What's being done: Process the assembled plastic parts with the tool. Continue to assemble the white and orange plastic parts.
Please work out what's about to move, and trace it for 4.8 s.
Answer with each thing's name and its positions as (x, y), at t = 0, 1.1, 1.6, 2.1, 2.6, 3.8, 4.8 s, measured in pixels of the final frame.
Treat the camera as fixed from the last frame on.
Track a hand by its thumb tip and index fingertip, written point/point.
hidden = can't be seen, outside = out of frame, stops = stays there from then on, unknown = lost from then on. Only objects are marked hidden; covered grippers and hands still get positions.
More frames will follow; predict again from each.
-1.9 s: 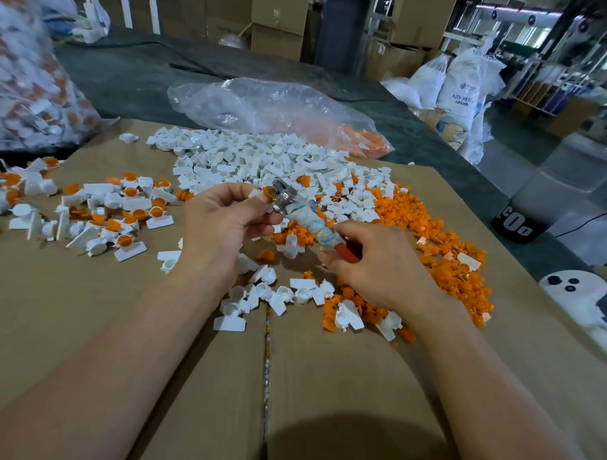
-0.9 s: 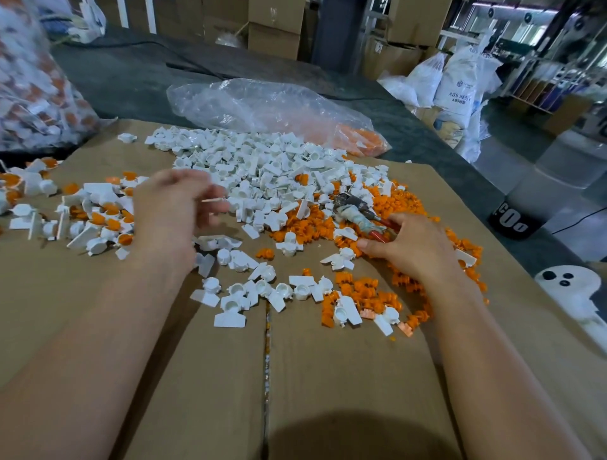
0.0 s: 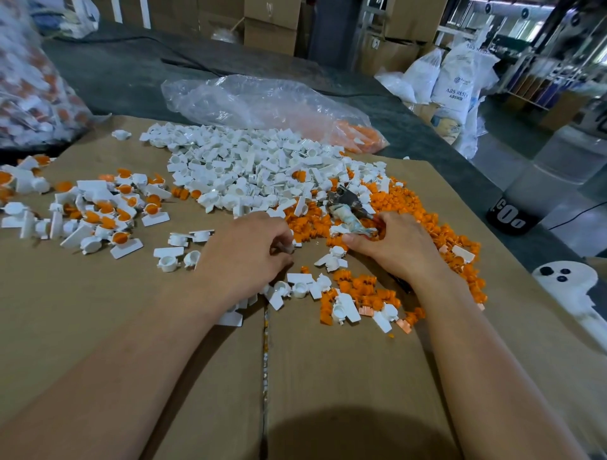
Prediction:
pliers with taped red handles: (358, 217) (353, 202) stops
white plastic part: (287, 245) (283, 204) (284, 209) (289, 217) (293, 217) (297, 217) (292, 228)
orange plastic part: (304, 269) (304, 269) (304, 269) (307, 272) (315, 221) (308, 224) (303, 236)
left hand: (295, 250)/(292, 243) (280, 214)/(293, 192) (286, 225)/(292, 198) (290, 232)/(298, 205) (298, 236)/(304, 204) (301, 234)/(308, 216) (300, 240)/(303, 232)
right hand: (339, 233)/(374, 214) (322, 244)/(304, 234) (315, 244)/(297, 229) (302, 276)/(287, 267) (318, 224)/(307, 199) (305, 231)/(305, 205) (299, 241)/(298, 219)

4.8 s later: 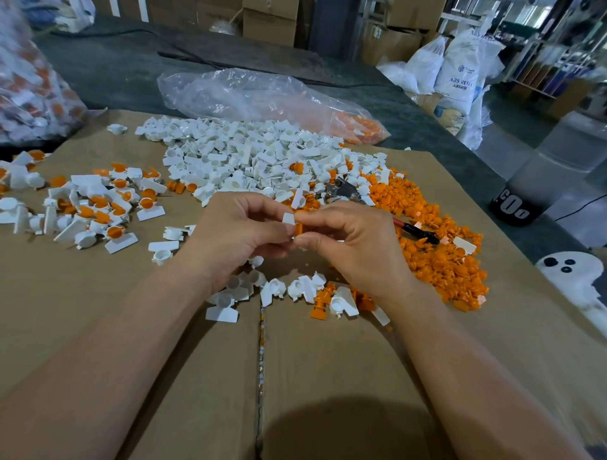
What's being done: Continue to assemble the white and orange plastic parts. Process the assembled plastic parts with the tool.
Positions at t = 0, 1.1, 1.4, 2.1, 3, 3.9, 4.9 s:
pliers with taped red handles: (351, 194) (351, 194) (351, 194) (351, 194) (351, 194) (360, 208) (320, 204)
white plastic part: (289, 221) (287, 219) (287, 217) (289, 219) (290, 223) (281, 208) (259, 177)
orange plastic part: (299, 229) (297, 223) (296, 222) (299, 225) (301, 229) (292, 211) (272, 178)
left hand: (296, 233)/(298, 224) (295, 228)/(291, 224) (292, 227)/(288, 224) (295, 232)/(293, 229) (297, 235)/(294, 230) (289, 216)/(284, 210) (271, 183)/(265, 180)
right hand: (295, 233)/(293, 211) (293, 242)/(293, 200) (290, 240)/(290, 195) (291, 236)/(293, 194) (296, 236)/(291, 211) (362, 237)/(376, 203) (326, 229)/(324, 192)

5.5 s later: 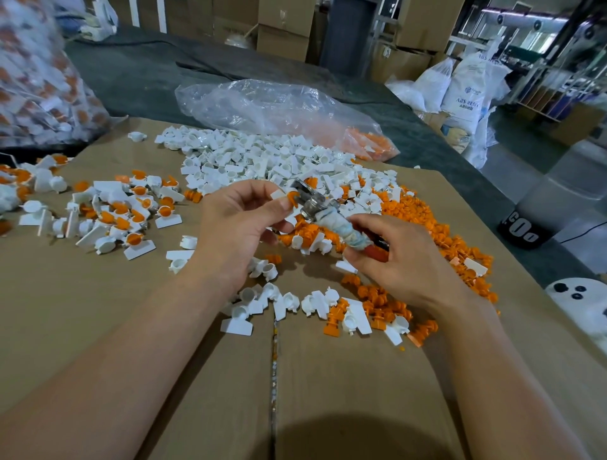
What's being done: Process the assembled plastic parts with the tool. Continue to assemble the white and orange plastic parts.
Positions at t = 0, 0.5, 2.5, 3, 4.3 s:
pliers with taped red handles: (337, 224) (336, 226) (365, 227) (366, 229) (357, 212)
left hand: (290, 201)/(287, 196) (287, 206)/(286, 201) (145, 174)/(157, 175) (252, 215)/(261, 216) (295, 224)/(294, 223)
right hand: (339, 247)/(336, 214) (336, 248)/(331, 232) (351, 252)/(380, 217) (348, 255)/(382, 219) (337, 247)/(336, 236)

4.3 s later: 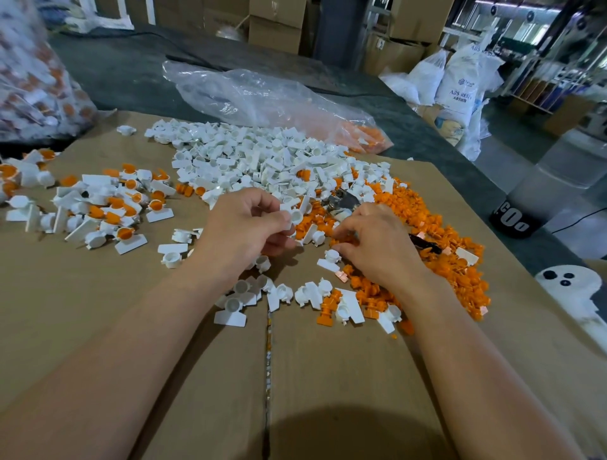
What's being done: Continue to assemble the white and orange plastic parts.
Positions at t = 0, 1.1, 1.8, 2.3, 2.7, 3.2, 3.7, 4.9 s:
pliers with taped red handles: (347, 204) (347, 204) (347, 204) (347, 204) (347, 204) (347, 204) (347, 204) (359, 222)
left hand: (287, 216)/(286, 214) (303, 226)/(304, 212) (304, 234)/(308, 221) (302, 230)/(298, 226) (308, 234)/(305, 228) (305, 232)/(303, 227) stops
right hand: (330, 239)/(329, 227) (304, 227)/(300, 204) (301, 240)/(303, 219) (300, 243)/(302, 204) (301, 240)/(300, 220) (305, 239)/(300, 207) (302, 236)/(303, 199) (350, 251)/(379, 221)

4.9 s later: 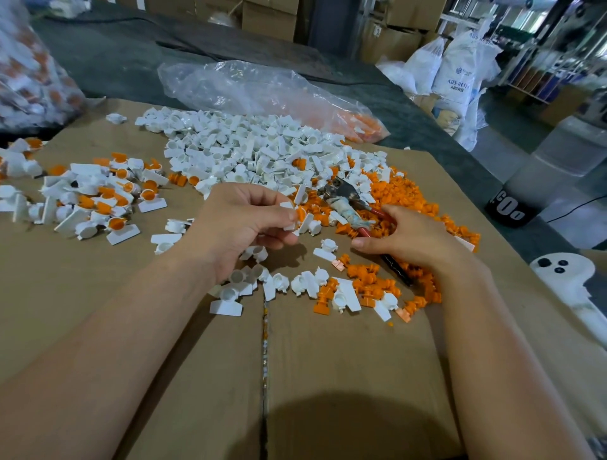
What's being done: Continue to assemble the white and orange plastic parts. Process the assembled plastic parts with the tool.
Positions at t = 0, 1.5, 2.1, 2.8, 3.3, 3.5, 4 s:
pliers with taped red handles: (356, 211) (330, 193) (323, 203) (315, 206) (312, 208) (318, 203) (357, 194)
white plastic part: (289, 210) (264, 176) (266, 175) (260, 180) (258, 181) (266, 184) (191, 152)
orange plastic part: (301, 214) (277, 176) (279, 177) (272, 182) (270, 184) (277, 186) (181, 147)
left hand: (297, 219)/(297, 213) (277, 180)/(273, 176) (277, 181)/(276, 173) (269, 185)/(271, 181) (271, 183)/(269, 181) (278, 190)/(273, 187) (189, 150)/(205, 163)
right hand: (347, 240)/(376, 210) (329, 221)/(332, 189) (322, 226)/(325, 197) (314, 229)/(320, 225) (315, 231)/(323, 229) (312, 228)/(322, 206) (342, 215)/(370, 189)

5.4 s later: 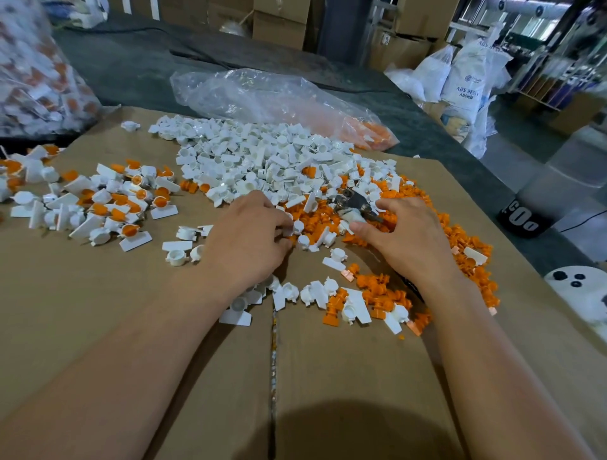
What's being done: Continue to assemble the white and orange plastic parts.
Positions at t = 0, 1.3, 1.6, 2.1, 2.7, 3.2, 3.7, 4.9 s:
white plastic part: hidden (310, 223) (309, 222) (305, 220) (301, 215) (304, 219) (301, 214) (299, 215)
orange plastic part: hidden hidden hidden (319, 213) (323, 211) (316, 213) (311, 222) (312, 223)
left hand: (292, 229)/(292, 216) (311, 219)/(308, 219) (311, 213)/(313, 218) (308, 233)/(310, 217) (301, 223)/(298, 217) (309, 233)/(307, 226) (306, 227)/(308, 220) (307, 227)/(306, 222)
right hand: (348, 218)/(374, 193) (309, 225)/(306, 212) (305, 232)/(299, 199) (318, 215)/(314, 193) (326, 211)/(327, 204) (317, 219)/(312, 197) (304, 227)/(307, 204) (302, 237)/(304, 193)

